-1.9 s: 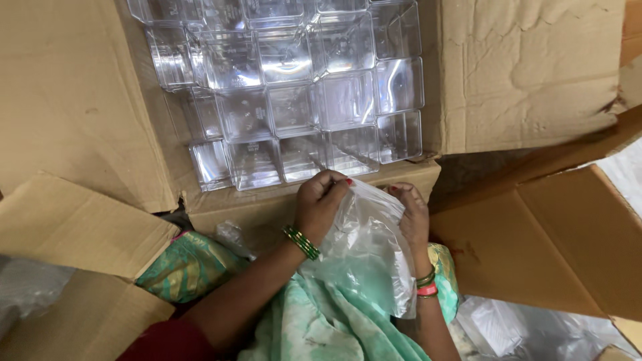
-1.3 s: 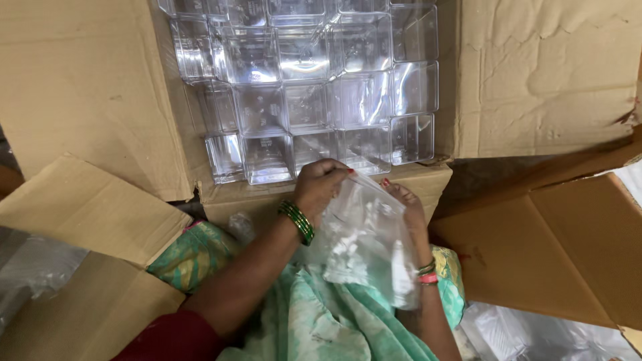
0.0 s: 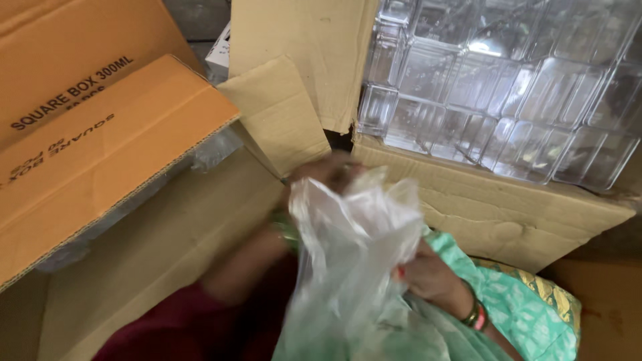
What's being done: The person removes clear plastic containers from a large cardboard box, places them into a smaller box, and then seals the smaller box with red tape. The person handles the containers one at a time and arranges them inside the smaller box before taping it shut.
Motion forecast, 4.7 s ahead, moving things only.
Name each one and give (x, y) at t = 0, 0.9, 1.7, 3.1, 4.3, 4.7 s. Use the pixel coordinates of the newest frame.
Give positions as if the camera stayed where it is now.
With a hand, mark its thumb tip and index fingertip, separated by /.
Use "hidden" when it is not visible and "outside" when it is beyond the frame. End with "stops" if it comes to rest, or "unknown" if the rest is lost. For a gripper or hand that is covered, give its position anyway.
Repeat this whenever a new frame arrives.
clear plastic bag: hidden hidden (473, 189) (455, 244) (507, 144) (540, 154)
left hand: (356, 182)/(357, 160) (167, 159)/(148, 144) (493, 149)/(505, 139) (463, 189)/(440, 205) (513, 94)/(494, 103) (530, 112)/(500, 124)
right hand: (388, 273)/(371, 232) (350, 234)/(347, 212) (480, 226)/(491, 212) (473, 222)/(474, 235) (565, 89)/(591, 83) (605, 124)/(626, 123)

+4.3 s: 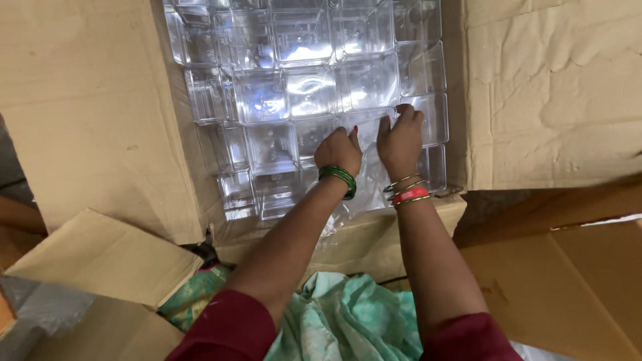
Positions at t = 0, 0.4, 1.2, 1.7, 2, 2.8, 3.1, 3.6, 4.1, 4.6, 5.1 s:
clear plastic bag: (369, 170) (382, 180) (385, 196) (374, 198) (393, 201) (403, 232) (406, 260) outside outside outside outside
left hand: (354, 131)/(346, 141) (360, 150)/(347, 164) (360, 167)/(355, 167) (350, 162)/(349, 169) (365, 171)/(368, 166) (376, 185)/(373, 193) (380, 219)/(379, 218) (459, 316)/(455, 318) (464, 301)/(463, 307) (459, 294)/(458, 299) (424, 294)/(416, 289)
right hand: (387, 117)/(401, 108) (412, 144)/(423, 140) (400, 157)/(403, 159) (397, 155)/(398, 155) (425, 167)/(420, 161) (438, 186)/(435, 195) (436, 234)/(430, 234) (505, 339)/(497, 338) (524, 351)/(514, 323) (525, 351)/(511, 332) (501, 344)/(493, 328)

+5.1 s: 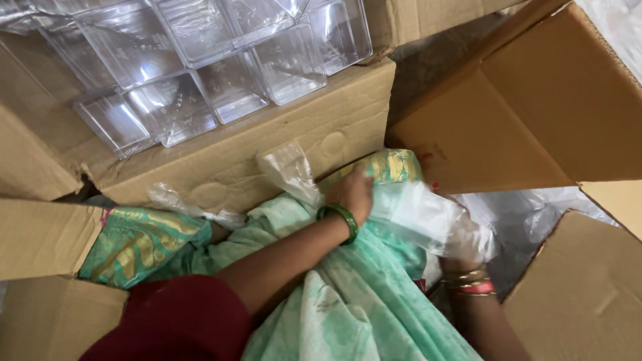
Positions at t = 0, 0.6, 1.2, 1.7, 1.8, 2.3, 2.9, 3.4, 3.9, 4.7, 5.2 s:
clear plastic bag: (451, 229) (460, 213) (473, 202) (466, 178) (437, 182) (367, 140) (352, 149) (338, 152) (344, 157) (331, 185) (274, 205)
stack of clear plastic lids: (406, 213) (400, 189) (407, 231) (388, 231) stops
left hand: (371, 176)/(364, 174) (358, 188)/(361, 171) (383, 243)/(355, 225) (421, 219)/(424, 135) (410, 171)/(421, 133) (318, 104)/(310, 126) (288, 127)/(311, 149) (280, 120)/(300, 147) (333, 190)/(325, 178) (318, 158)/(332, 190) (200, 195)/(199, 200)
right hand: (445, 199)/(438, 188) (445, 187)/(439, 177) (455, 178)/(449, 170) (446, 148)/(458, 133) (424, 151)/(436, 135) (374, 185)/(368, 182) (465, 105)/(448, 131) (438, 151)/(380, 102) (364, 137)/(340, 130) (339, 168)/(348, 168) (342, 209)/(358, 208)

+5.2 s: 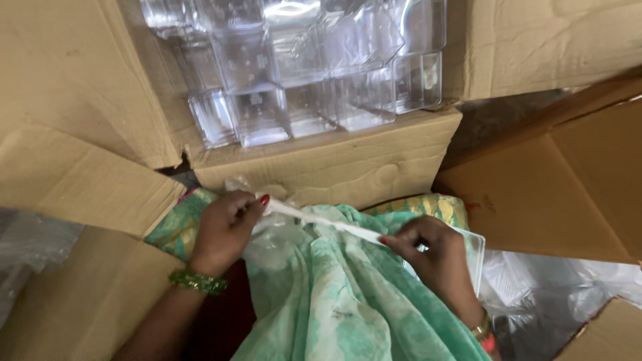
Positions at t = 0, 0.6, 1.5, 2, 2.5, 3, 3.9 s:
clear plastic bag: (323, 222) hidden hidden hidden (309, 202) stops
clear plastic bag: (273, 241) (361, 221) (412, 237) (411, 258) (449, 288) (452, 265) (467, 259)
stack of clear plastic lids: (463, 261) (463, 261) (463, 261) (463, 261) (463, 261) (463, 261) (476, 256)
left hand: (264, 197)/(260, 202) (396, 112)/(395, 111) (392, 207)/(398, 194) (394, 179)/(398, 197) (431, 248)/(397, 249) (432, 221)/(421, 229) (446, 200)/(438, 208)
right hand: (388, 239)/(404, 242) (376, 233)/(393, 192) (449, 209)/(450, 220) (500, 259)/(452, 262) (522, 282)/(511, 259) (490, 243)/(490, 248) (521, 240)/(503, 229)

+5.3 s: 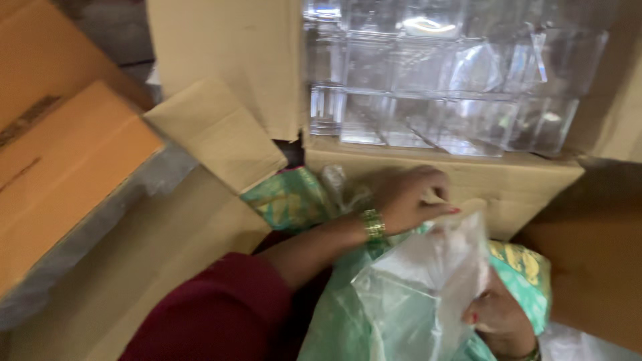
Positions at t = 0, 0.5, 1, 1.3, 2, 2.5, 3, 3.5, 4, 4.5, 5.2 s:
clear plastic bag: (426, 281) (165, 203) hidden hidden hidden hidden hidden hidden hidden hidden hidden
clear square plastic container: (502, 62) (502, 62) (502, 62) (502, 62) (502, 62) (463, 79) (375, 197) (369, 245) (390, 240) (389, 228) (392, 236)
left hand: (453, 209)/(439, 196) (156, 228)/(133, 197) (136, 208)/(110, 191) (177, 213)/(161, 190) (449, 116)/(455, 81) (448, 77)/(447, 57) (379, 167)/(377, 143) (370, 211)/(370, 196) (372, 248)/(378, 196) (379, 257)/(383, 189) (383, 278)/(383, 194)
right hand: (468, 300)/(459, 243) (309, 246)/(305, 190) (389, 227)/(388, 206) (484, 203)/(486, 190) (472, 90)/(529, 47) (482, 100)/(512, 65) (419, 182)/(412, 159) (364, 281)/(395, 221) (391, 264)/(404, 207) (407, 259)/(406, 200) (386, 281)/(407, 202)

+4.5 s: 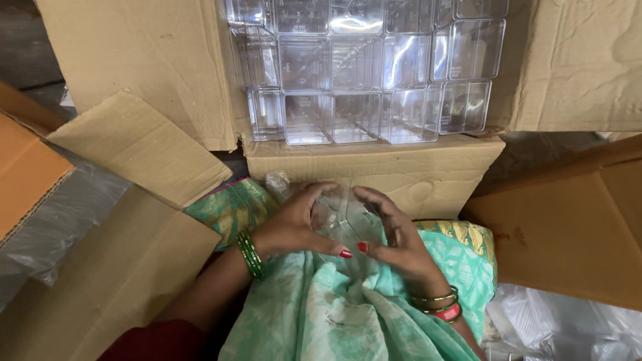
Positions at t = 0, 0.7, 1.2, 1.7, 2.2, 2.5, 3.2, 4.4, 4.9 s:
clear square plastic container: (346, 223) (350, 230) (425, 154) (424, 116) (424, 117) stops
orange printed cardboard box: (70, 211) (70, 211) (70, 211) (70, 211) (70, 211) (48, 226) outside (58, 194) (58, 194)
left hand: (340, 252)/(336, 186) (347, 272)/(336, 190) (352, 224)/(330, 142) (280, 197)/(286, 179) (200, 259)/(199, 236) (161, 339)/(127, 302) outside/(28, 339) (297, 192)/(292, 122) (301, 183)/(266, 126)
right hand: (366, 250)/(358, 193) (349, 275)/(359, 194) (403, 168)/(459, 124) (391, 105)/(464, 87) (397, 110)/(473, 84) (339, 137)/(386, 98) (333, 164)/(351, 135) (482, 194)/(512, 184) (417, 168)/(494, 137)

